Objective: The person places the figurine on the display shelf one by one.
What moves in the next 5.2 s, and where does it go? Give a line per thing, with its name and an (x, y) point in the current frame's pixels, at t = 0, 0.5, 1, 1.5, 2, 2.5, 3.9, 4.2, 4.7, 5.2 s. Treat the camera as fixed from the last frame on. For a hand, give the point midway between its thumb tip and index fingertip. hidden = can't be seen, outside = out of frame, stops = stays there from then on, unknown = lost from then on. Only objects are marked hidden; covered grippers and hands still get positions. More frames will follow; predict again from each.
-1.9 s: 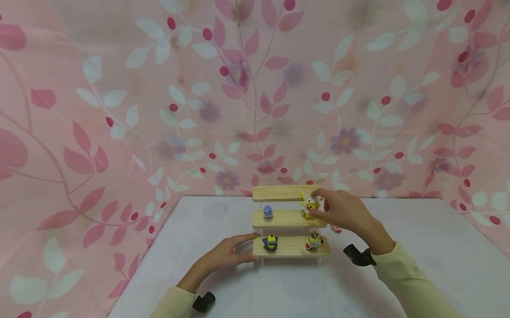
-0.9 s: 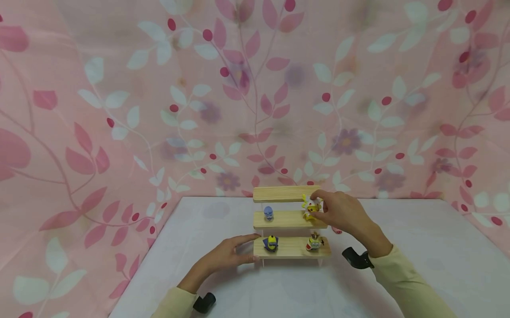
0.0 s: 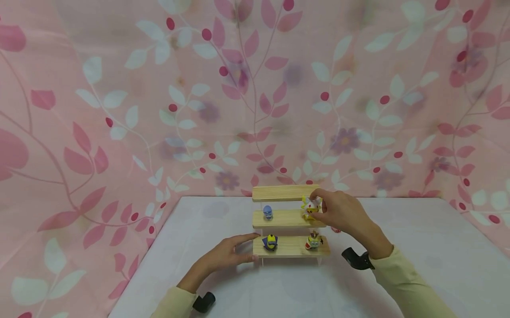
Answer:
pink pig figurine: (335, 231) (335, 231) (335, 231) (335, 231) (335, 231) (335, 231) (336, 222) (336, 222) (342, 216) (343, 211)
right hand: (311, 211) (311, 210) (323, 210) (337, 217) (335, 222) (333, 220) (335, 228) (336, 227) (341, 222) (340, 215)

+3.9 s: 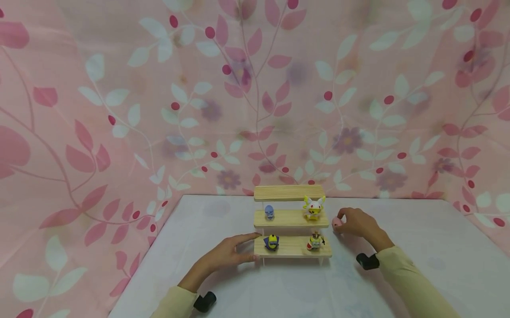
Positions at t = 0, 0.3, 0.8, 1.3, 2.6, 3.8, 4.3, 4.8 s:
pink pig figurine: (338, 223) (338, 223) (345, 217) (345, 212) (316, 190) (269, 185) (266, 187) (267, 192)
right hand: (337, 229) (337, 228) (343, 222) (342, 216) (312, 195) (268, 190) (266, 193) (264, 185)

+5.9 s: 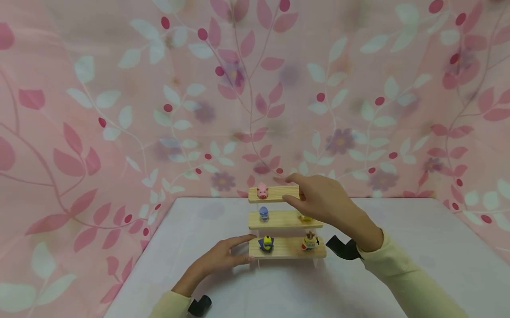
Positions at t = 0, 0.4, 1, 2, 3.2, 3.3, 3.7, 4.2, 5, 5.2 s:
pink pig figurine: (350, 226) (350, 226) (350, 226) (350, 226) (350, 225) (350, 225) (350, 225) (352, 216) (342, 201) (340, 197)
right hand: (283, 194) (302, 199) (329, 209) (348, 218) (350, 228) (351, 229) (351, 230) (351, 223) (339, 205) (337, 202)

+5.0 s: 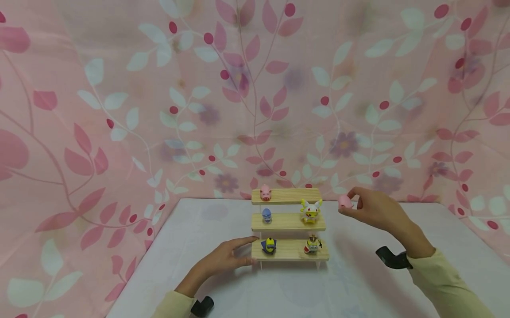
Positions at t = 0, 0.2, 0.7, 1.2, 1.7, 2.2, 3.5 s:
pink pig figurine: (345, 203) (343, 199) (331, 189) (313, 186) (310, 189) stops
right hand: (342, 208) (340, 205) (329, 195) (312, 192) (307, 195) (306, 196) (329, 200)

